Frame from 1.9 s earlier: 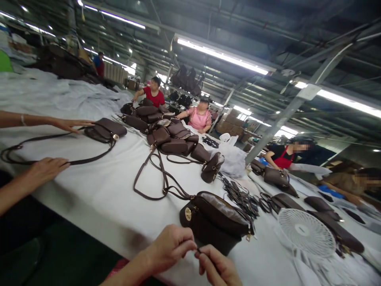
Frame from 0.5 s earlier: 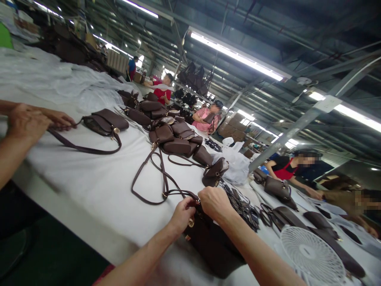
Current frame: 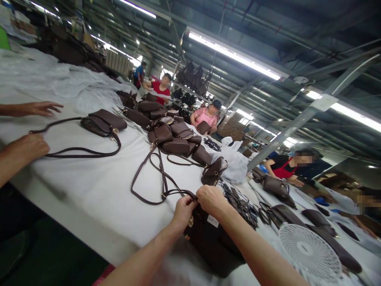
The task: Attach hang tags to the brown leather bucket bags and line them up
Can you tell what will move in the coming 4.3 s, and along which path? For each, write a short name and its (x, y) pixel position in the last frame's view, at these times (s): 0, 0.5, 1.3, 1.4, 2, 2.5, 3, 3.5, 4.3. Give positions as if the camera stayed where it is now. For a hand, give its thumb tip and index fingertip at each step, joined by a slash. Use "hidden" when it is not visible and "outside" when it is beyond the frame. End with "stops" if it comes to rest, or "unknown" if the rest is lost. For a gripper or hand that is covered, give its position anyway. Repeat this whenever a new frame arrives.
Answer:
left hand: (196, 204)/(199, 205) (186, 195)/(189, 198) (192, 197)/(190, 196) (192, 195)/(190, 197) (194, 196)/(191, 199) (192, 196)/(191, 196) (192, 196)/(192, 197) (189, 197)/(189, 196) (194, 195)/(188, 201)
right hand: (200, 198)/(198, 198) (192, 198)/(188, 200) (195, 196)/(190, 198) (195, 196)/(190, 198) (195, 197)/(191, 199) (197, 196)/(192, 198) (196, 198)/(193, 198) (197, 196)/(196, 198) (209, 220)/(198, 225)

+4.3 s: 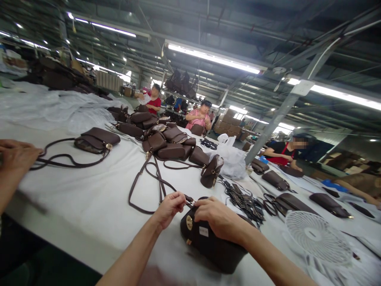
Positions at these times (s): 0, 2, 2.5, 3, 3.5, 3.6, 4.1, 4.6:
brown leather bucket bag with strap: (214, 238) (222, 236) (222, 236) (218, 240) (220, 242) (225, 245) (226, 252) (236, 268)
black hang tag: hidden (174, 204) (166, 208) (158, 213) (170, 239) stops
right hand: (206, 220)/(196, 227) (186, 200)/(184, 202) (185, 201)/(186, 206) (207, 213)/(204, 205) (211, 220)/(207, 213) (215, 222)/(212, 216) (210, 226)/(206, 216) (234, 180)/(220, 152)

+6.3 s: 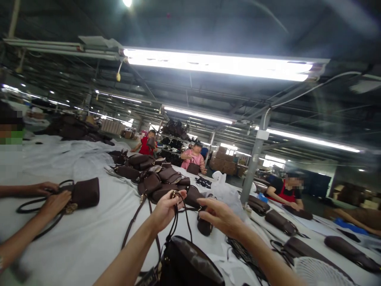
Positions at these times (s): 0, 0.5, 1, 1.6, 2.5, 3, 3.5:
brown leather bucket bag with strap: (190, 265) (187, 261) (186, 263) (179, 259) (180, 257) (177, 264) (178, 267)
left hand: (180, 196)/(179, 193) (180, 197)/(179, 193) (175, 190)/(172, 198) (161, 184)/(160, 190) (178, 187)/(178, 195) (165, 180)/(160, 189) (190, 215)/(192, 205)
right hand: (203, 216)/(197, 202) (184, 197)/(180, 201) unknown

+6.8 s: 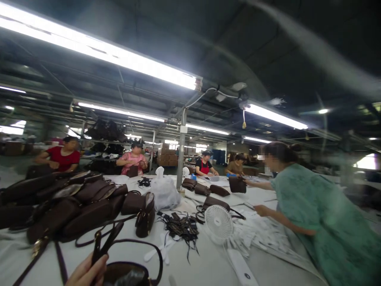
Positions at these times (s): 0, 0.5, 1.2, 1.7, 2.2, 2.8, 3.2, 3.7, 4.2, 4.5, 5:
white paper strap tie: hidden hidden (129, 269) hidden hidden (109, 252) (114, 252) (123, 255) (117, 255) (120, 255) (120, 261)
right hand: (186, 259)/(185, 252) (207, 240)/(204, 237) (120, 279)/outside (105, 268)/(107, 267) unknown

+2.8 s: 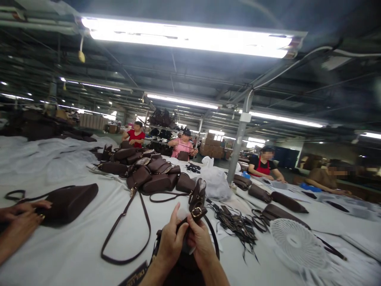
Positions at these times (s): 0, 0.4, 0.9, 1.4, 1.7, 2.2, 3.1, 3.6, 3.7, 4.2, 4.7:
brown leather bucket bag with strap: (186, 262) (186, 269) (187, 269) (186, 273) (185, 270) (187, 270) (188, 271) (188, 266) stops
white paper strap tie: (183, 216) (187, 218) (196, 225) (189, 222) (192, 223) (193, 228) (200, 198) (159, 187) (155, 189) hidden hidden
left hand: (185, 223)/(181, 205) (188, 216)/(193, 218) (188, 218)/(193, 219) (186, 222)/(190, 214) (186, 227)/(193, 222) (187, 224)/(190, 222) unknown
right hand: (189, 214)/(187, 219) (190, 224)/(192, 224) (197, 224)/(192, 225) (190, 220)/(191, 227) (192, 221)/(192, 217) (192, 212)/(190, 217) (200, 188)/(198, 191) (222, 237)/(219, 237) (227, 240)/(228, 242) (216, 240)/(219, 244) (230, 252)/(236, 259)

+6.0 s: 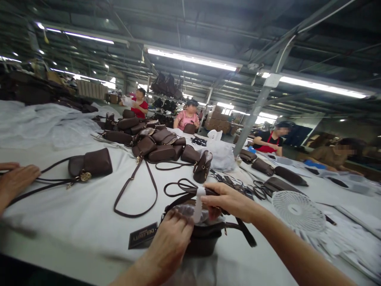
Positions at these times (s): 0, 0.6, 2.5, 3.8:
white paper strap tie: (199, 203) (196, 212) hidden hidden
left hand: (189, 234)/(197, 228) (190, 230)/(203, 221) (191, 227)/(192, 225) (196, 200)/(194, 196)
right hand: (201, 199)/(203, 201) (200, 208)/(197, 202) (196, 221)/(191, 218) (217, 204)/(212, 198)

